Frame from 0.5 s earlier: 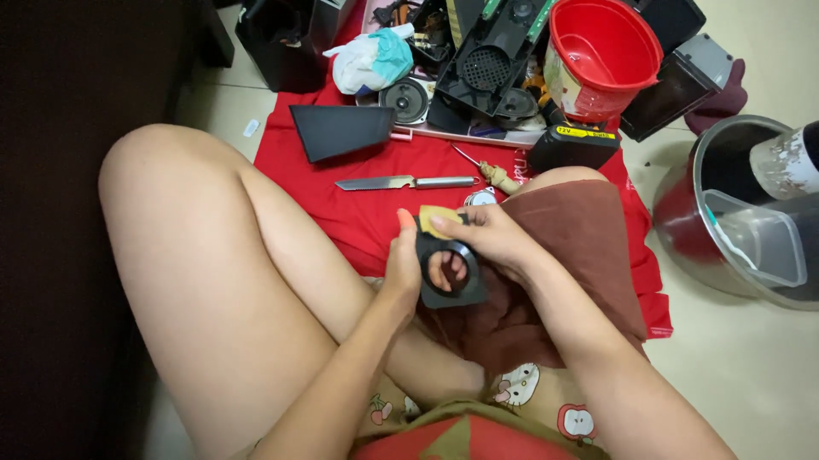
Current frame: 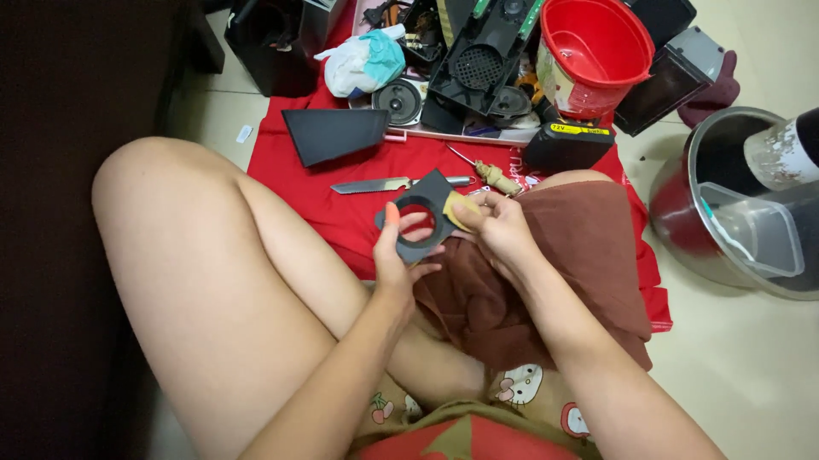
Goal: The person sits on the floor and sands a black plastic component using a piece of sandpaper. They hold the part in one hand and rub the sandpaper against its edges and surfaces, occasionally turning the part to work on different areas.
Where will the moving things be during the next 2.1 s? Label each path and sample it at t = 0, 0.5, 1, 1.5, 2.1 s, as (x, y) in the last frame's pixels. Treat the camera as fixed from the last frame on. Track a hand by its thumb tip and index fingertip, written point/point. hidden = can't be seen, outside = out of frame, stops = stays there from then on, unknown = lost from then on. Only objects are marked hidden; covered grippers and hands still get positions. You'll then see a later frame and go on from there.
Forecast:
black plastic plate with round hole: (418, 216) (438, 202) (419, 209) (403, 199) (441, 234)
yellow sandpaper piece: (459, 211) (477, 193) (449, 221) (449, 223) (462, 211)
left hand: (389, 203)/(422, 216) (446, 224)/(425, 205) (466, 258)/(437, 181) (397, 174)/(420, 207) (430, 196)/(460, 229)
right hand: (454, 200)/(459, 201) (480, 186)/(476, 202) (450, 222)/(449, 230) (444, 219)/(449, 215) (462, 201)/(465, 205)

